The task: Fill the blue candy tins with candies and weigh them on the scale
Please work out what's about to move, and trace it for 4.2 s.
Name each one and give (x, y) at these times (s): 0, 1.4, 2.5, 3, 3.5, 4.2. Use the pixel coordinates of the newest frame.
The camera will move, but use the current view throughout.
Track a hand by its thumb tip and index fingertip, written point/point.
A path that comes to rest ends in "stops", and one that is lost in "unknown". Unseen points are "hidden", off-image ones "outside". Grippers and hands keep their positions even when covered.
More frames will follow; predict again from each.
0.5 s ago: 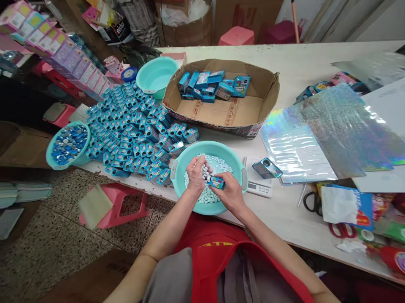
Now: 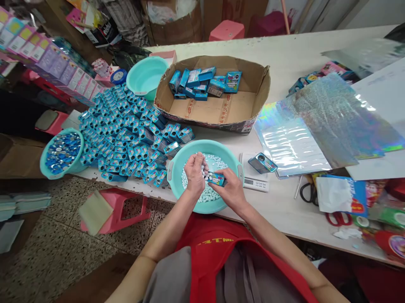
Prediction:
blue candy tin: (216, 178) (262, 203) (258, 204) stops
blue candy tin: (263, 163) (263, 163) (264, 163) (262, 166) (231, 175) (264, 166)
left hand: (202, 153)/(203, 162) (214, 169)/(209, 171) (210, 174)/(206, 174) (213, 177)/(212, 174) (216, 172)/(225, 171) (203, 187)/(205, 180)
right hand: (211, 182)/(214, 176) (265, 205)/(270, 199) (258, 169)/(274, 156) (258, 171)/(265, 164) (227, 179)/(229, 171) (264, 170)/(272, 161)

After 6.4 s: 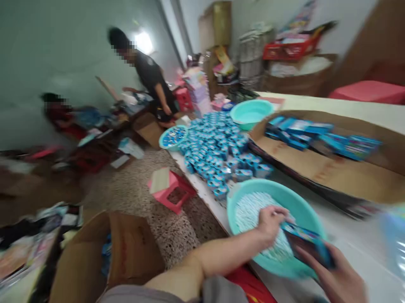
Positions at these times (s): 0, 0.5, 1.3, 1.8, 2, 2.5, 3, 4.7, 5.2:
blue candy tin: outside outside outside outside outside outside (364, 277) hidden hidden
blue candy tin: (307, 244) (246, 209) (197, 171) hidden hidden hidden hidden hidden hidden
left hand: (284, 216)/(286, 210) (246, 218)/(247, 207) (203, 176)/(198, 167) (264, 220)/(255, 205) (284, 236)/(275, 224) (274, 192)/(272, 196) (274, 196)/(271, 198) unknown

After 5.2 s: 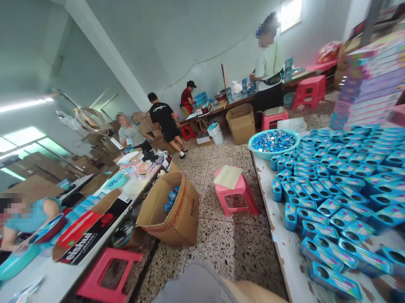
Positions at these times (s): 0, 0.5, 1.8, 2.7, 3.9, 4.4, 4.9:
stack of blue label sheets: hidden hidden hidden hidden (260, 182) outside hidden

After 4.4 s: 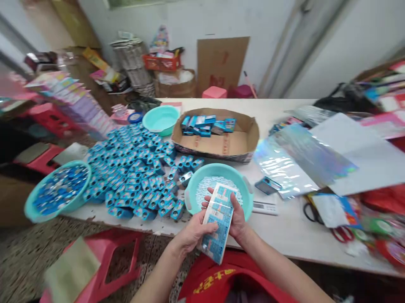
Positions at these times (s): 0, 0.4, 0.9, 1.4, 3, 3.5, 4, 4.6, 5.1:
stack of blue label sheets: (217, 222) (287, 211) (369, 238) outside outside outside outside outside outside
left hand: (219, 225)/(222, 213) (288, 237)/(275, 202) (332, 219)/(352, 210) (386, 225)/(401, 200) unknown
right hand: (231, 192)/(210, 190) (314, 200)/(299, 189) outside outside outside unknown

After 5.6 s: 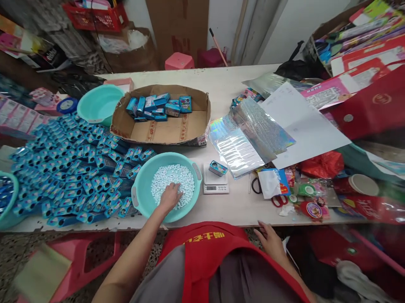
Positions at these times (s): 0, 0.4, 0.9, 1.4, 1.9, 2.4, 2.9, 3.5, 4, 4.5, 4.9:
blue candy tin: (218, 168) (218, 168) (218, 168) (218, 168) (218, 168) (218, 169) (196, 178) (216, 171) stops
left hand: (180, 192)/(180, 184) (184, 195)/(185, 189) (174, 163)/(173, 154) (183, 158)/(181, 156) (177, 173)/(177, 169) (178, 180)/(180, 180) (179, 170)/(185, 171) (186, 186)/(186, 179) (175, 188)/(175, 183) (182, 176)/(182, 171) (216, 174)/(217, 161)
right hand: (256, 228)/(255, 222) (223, 211)/(221, 204) (206, 187)/(203, 182) (214, 216)/(213, 207) (228, 188)/(235, 178) (213, 171)/(220, 167) (196, 178)/(197, 174) (208, 176)/(215, 168) (224, 175)/(231, 166) (249, 201)/(253, 200) (246, 203)/(248, 201)

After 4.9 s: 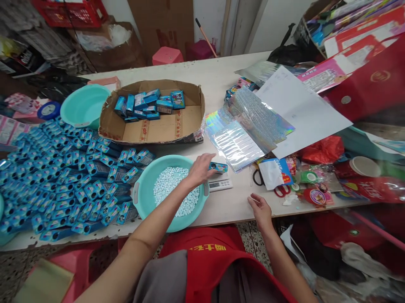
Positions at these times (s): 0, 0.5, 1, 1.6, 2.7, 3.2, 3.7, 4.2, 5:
blue candy tin: (218, 167) (218, 167) (218, 167) (218, 167) (126, 187) hidden hidden hidden hidden
left hand: (216, 170)/(216, 157) (185, 178)/(187, 177) (177, 189)/(178, 190) (204, 166)/(209, 163) (125, 198)/(120, 194) (137, 191)/(137, 189) (125, 199)/(131, 186) (126, 198)/(136, 192) (166, 112)/(169, 107)

